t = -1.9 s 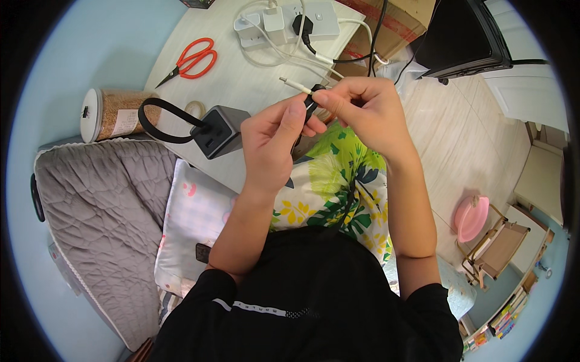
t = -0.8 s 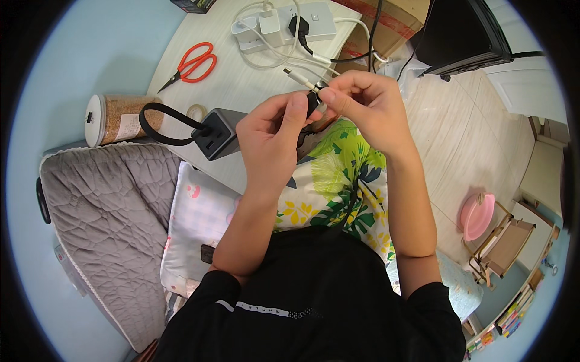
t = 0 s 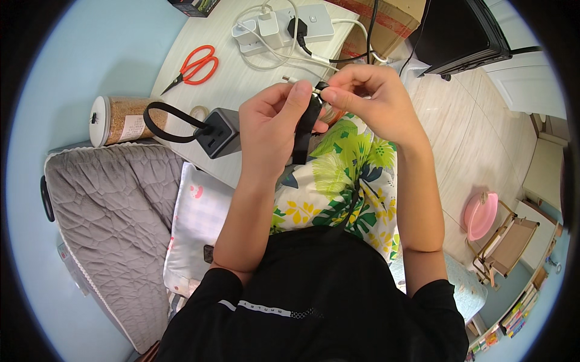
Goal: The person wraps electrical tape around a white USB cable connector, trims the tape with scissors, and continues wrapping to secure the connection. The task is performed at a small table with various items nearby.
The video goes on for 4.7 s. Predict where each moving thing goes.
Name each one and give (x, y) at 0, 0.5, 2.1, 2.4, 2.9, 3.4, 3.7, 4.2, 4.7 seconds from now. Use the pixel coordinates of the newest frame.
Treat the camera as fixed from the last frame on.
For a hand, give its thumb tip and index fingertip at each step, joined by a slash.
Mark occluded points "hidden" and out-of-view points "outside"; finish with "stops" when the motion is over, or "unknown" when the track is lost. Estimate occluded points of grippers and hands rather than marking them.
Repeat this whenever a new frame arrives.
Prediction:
white USB cable: (315, 91) (326, 97) (320, 55) (326, 56) (314, 59) (318, 60) (311, 59) (308, 64) (304, 65)
black electrical tape roll: (302, 145) (330, 133) (333, 84) (333, 65) (307, 67) (310, 70) (315, 87) (313, 83) (311, 80)
left hand: (301, 83)/(316, 96) (309, 85)/(319, 94) (314, 63)/(308, 47) (321, 65)/(318, 46) (294, 70)/(292, 56) (295, 72)/(297, 58) (300, 70)/(302, 53) (306, 71)/(307, 53) (306, 73)/(301, 48)
right hand: (325, 94)/(328, 95) (338, 99)/(334, 93) (349, 49)/(353, 52) (352, 51)/(355, 54) (337, 60)/(338, 55) (340, 60)/(341, 54) (339, 58)/(339, 51) (341, 59)/(332, 55) (341, 58)/(328, 58)

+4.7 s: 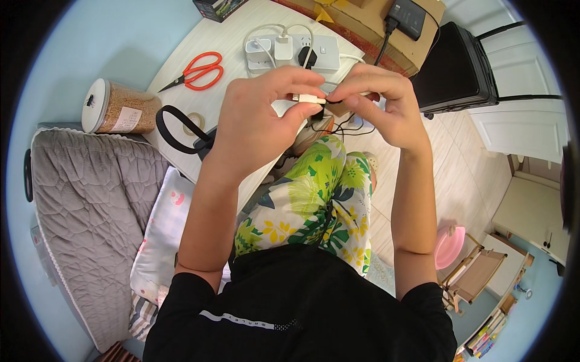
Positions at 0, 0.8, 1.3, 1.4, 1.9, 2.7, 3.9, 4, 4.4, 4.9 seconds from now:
white USB cable: (314, 100) (323, 102) (325, 103) (326, 102) (326, 101) (320, 96) (322, 91) (321, 89) (315, 85) (309, 83)
black electrical tape roll: (317, 115) (326, 124) (329, 125) (331, 123) (331, 125) (323, 102) (322, 128) (320, 119) (318, 117) (317, 110)
left hand: (314, 107)/(315, 82) (323, 110)/(329, 86) (326, 110)/(333, 87) (327, 109)/(332, 87) (327, 108)/(328, 85) (316, 103)/(313, 82) (314, 96)/(310, 78) (313, 92)/(309, 77) (310, 88)/(306, 71) (322, 92)/(322, 74)
right hand: (347, 99)/(337, 97) (340, 93)/(342, 97) (341, 102)/(342, 100) (342, 104)/(343, 101) (346, 106)/(348, 101) (346, 101)/(345, 100) (346, 91)/(346, 96) (351, 89)/(349, 98) (348, 89)/(348, 97) (346, 87)/(348, 92)

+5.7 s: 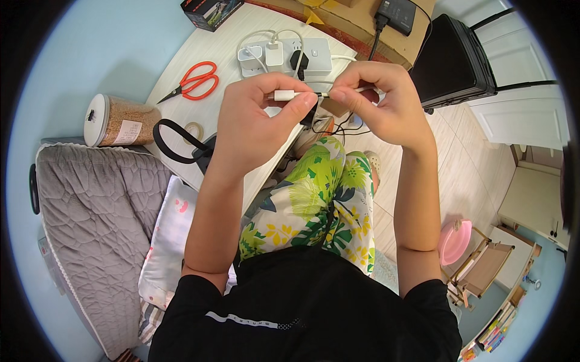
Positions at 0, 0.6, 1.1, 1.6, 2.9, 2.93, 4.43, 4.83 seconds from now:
white USB cable: (288, 95) (287, 90) (290, 91) (291, 92) (290, 91) (290, 91) (311, 101) (319, 103)
black electrical tape roll: (308, 117) (312, 115) (308, 131) (312, 130) (314, 110) (314, 113) (308, 125) (315, 127)
left hand: (309, 99)/(309, 91) (304, 92)/(307, 89) (304, 90)/(313, 92) (313, 90)/(321, 94) (300, 94)/(304, 90) (300, 95)/(305, 91) (305, 99)/(308, 98) (309, 102)/(312, 101)
right hand: (337, 93)/(342, 95) (330, 94)/(334, 93) (333, 92)/(339, 95) (334, 95)/(338, 95) (326, 96)/(329, 92) (326, 96)/(329, 92) (321, 101)/(322, 101) (329, 102)/(331, 108)

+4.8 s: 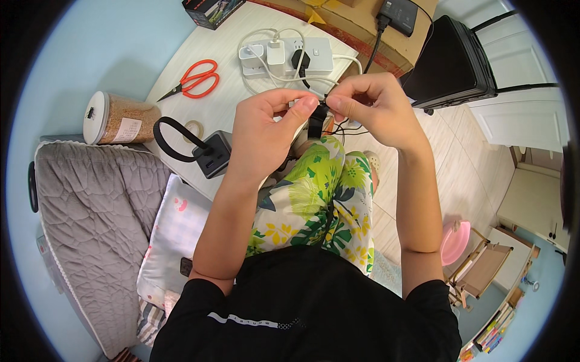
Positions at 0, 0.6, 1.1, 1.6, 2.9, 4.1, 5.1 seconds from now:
white USB cable: (321, 102) (319, 110) (318, 107) (326, 113) (326, 181) (318, 206) (316, 220)
black electrical tape roll: (316, 126) (316, 138) (307, 142) (327, 158) (351, 194) (354, 203) (355, 207)
left hand: (311, 101)/(314, 100) (310, 111)/(316, 114) (306, 108)/(305, 106) (296, 124)/(306, 135) (322, 165)/(331, 167) (326, 191)/(329, 193) (309, 220)/(321, 194)
right hand: (331, 101)/(332, 108) (328, 112)/(330, 113) (332, 106)/(333, 109) (343, 104)/(344, 97) (341, 205)/(356, 193) (373, 202)/(368, 195) (372, 203)/(363, 201)

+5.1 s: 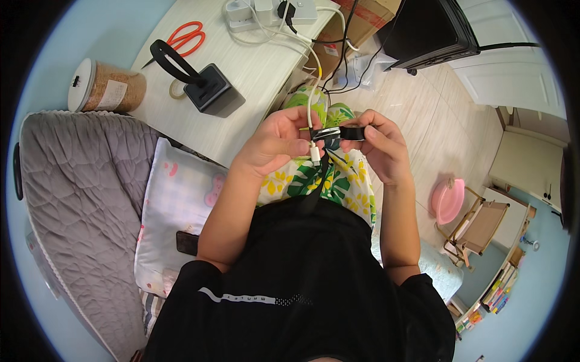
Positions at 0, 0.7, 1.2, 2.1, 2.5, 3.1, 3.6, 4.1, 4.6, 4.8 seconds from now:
white USB cable: (314, 149) (327, 134) (320, 138) (301, 140) (292, 134) (310, 142) (310, 139) (319, 138) (317, 147) (318, 147)
black electrical tape roll: (353, 133) (350, 159) (345, 163) (296, 168) (279, 168) (266, 156) (278, 169) (276, 169) (274, 159) (279, 155)
left hand: (307, 148)/(316, 123) (326, 149)/(324, 122) (303, 161)/(301, 134) (298, 182)/(287, 160) (276, 178)/(267, 159) (253, 144)/(262, 149) (269, 171)/(270, 174) (259, 166)/(272, 174) (260, 153)/(272, 163) (269, 149)/(279, 159)
right hand: (369, 126)/(359, 127) (347, 174)/(357, 152) (334, 176)/(355, 153) (315, 179)/(322, 148) (299, 155)/(287, 165) (311, 154)/(299, 162) (312, 152)/(302, 158) (325, 151)/(309, 155) (324, 155)/(308, 164) (326, 152)/(310, 164)

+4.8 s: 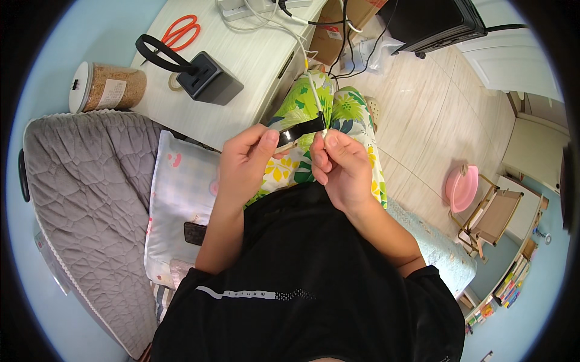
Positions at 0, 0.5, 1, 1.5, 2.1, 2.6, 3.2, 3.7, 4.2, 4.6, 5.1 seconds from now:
white USB cable: (324, 129) (328, 128) (330, 130) (342, 123) (346, 121) (306, 104) (276, 130) (271, 130) (270, 126) (281, 129) (300, 134)
black electrical tape roll: (284, 138) (286, 142) (310, 128) (324, 136) (338, 118) (314, 109) (288, 115) (298, 131) (317, 130) (334, 130) (350, 132)
left hand: (272, 132)/(284, 143) (270, 136)/(292, 142) (296, 119)/(313, 128) (306, 124)/(317, 137) (321, 114)/(325, 108) (301, 118)/(299, 114) (274, 114)/(277, 115) (273, 114)/(271, 114) (272, 109)/(270, 111) (280, 111)/(286, 114) (298, 120)/(303, 121)
right hand: (332, 133)/(316, 147) (336, 130)/(325, 149) (339, 128)/(334, 151) (352, 123)/(343, 145) (354, 120)/(342, 138) (315, 123)/(301, 148) (285, 140)/(297, 116) (302, 146)/(303, 140) (322, 145)/(326, 136) (335, 147)/(343, 135) (355, 150)/(362, 136)

